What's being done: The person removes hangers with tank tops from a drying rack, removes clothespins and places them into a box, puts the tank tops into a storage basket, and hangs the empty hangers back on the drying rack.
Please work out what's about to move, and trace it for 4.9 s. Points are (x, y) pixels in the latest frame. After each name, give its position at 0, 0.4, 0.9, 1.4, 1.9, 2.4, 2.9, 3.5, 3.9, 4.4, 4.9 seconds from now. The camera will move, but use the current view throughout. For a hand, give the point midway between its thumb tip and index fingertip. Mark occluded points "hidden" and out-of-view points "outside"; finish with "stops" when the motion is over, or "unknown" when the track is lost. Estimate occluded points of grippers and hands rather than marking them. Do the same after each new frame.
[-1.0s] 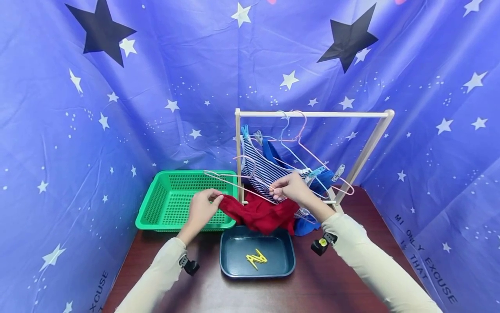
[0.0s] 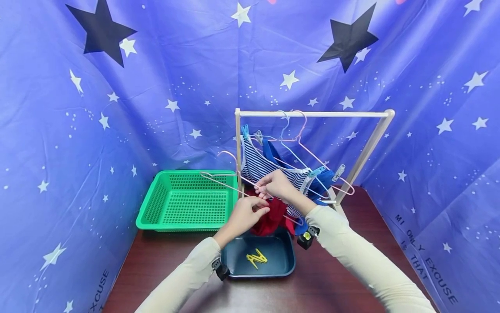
red tank top: (271, 218) (273, 221) (274, 222) (274, 221) (273, 222) (266, 216) (257, 209) (257, 207) (256, 203) (258, 196) (260, 186)
pink wire hanger: (248, 184) (248, 184) (249, 181) (245, 174) (250, 171) (255, 180) (258, 190) (260, 191) (262, 191) (268, 190) (273, 190)
left hand: (276, 208) (282, 211) (283, 215) (284, 221) (279, 221) (259, 199) (246, 188) (246, 183) (245, 177) (251, 162) (255, 146)
right hand: (263, 190) (263, 189) (264, 188) (261, 180) (265, 177) (274, 187) (277, 197) (279, 198) (280, 198) (286, 195) (291, 194)

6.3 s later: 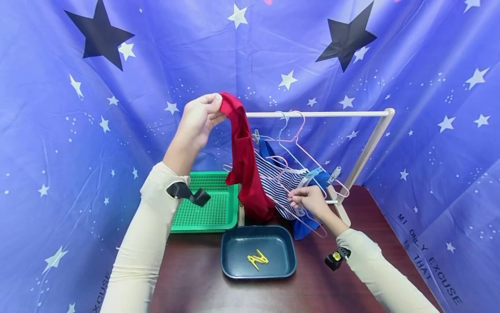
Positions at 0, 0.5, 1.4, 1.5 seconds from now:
red tank top: (245, 163) (229, 148) (184, 130) (179, 128)
left hand: (229, 96) (206, 55) unknown

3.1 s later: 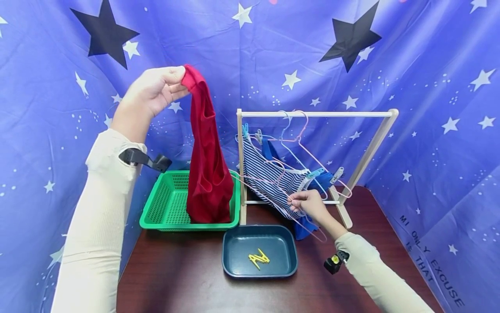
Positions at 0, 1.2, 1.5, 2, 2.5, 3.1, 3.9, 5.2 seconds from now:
red tank top: (207, 161) (204, 177) (204, 181) (204, 184) (205, 186) (207, 189) (207, 196) (202, 198)
left hand: (194, 69) (191, 112) (191, 120) (194, 131) (197, 142) (198, 147) (203, 168) (177, 174)

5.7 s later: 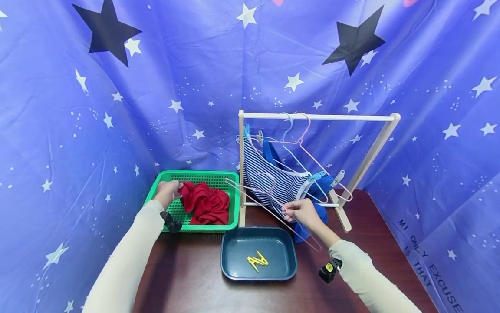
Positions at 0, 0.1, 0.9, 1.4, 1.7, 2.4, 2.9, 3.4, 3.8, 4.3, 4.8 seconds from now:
pink wire hanger: (271, 202) (271, 202) (269, 202) (268, 203) (267, 202) (266, 199) (270, 185) (300, 157) (342, 148) (392, 148) (403, 162)
left hand: (184, 187) (184, 191) (192, 200) (212, 199) (233, 208) (243, 212) stops
right hand: (290, 211) (290, 211) (289, 212) (289, 211) (289, 211) (292, 203) (300, 187) (333, 162) (372, 158) (419, 158) (427, 169)

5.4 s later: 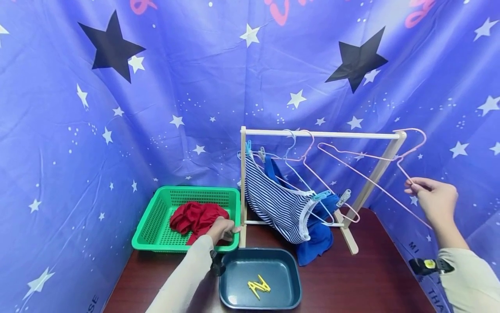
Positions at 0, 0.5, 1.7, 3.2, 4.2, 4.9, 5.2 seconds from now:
pink wire hanger: (388, 172) (381, 174) (372, 178) (375, 182) stops
right hand: (420, 182) (408, 180) (395, 183) (354, 151) (299, 170) stops

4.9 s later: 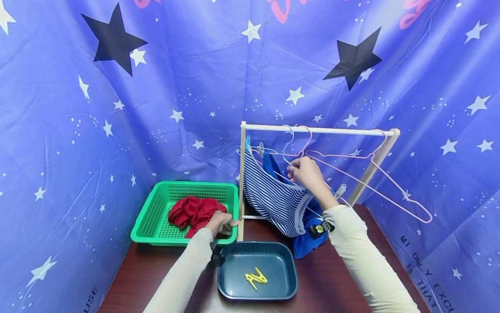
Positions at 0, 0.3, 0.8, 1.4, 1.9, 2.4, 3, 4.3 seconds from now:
navy and white striped tank top: (273, 197) (273, 197) (273, 197) (276, 195) (280, 194) (283, 199) (291, 207) (283, 221)
light blue wire hanger: (284, 166) (285, 166) (285, 166) (287, 165) (293, 164) (300, 170) (315, 179) (296, 193)
right hand: (296, 169) (296, 169) (297, 167) (300, 165) (307, 165) (316, 175) (334, 188) (315, 200)

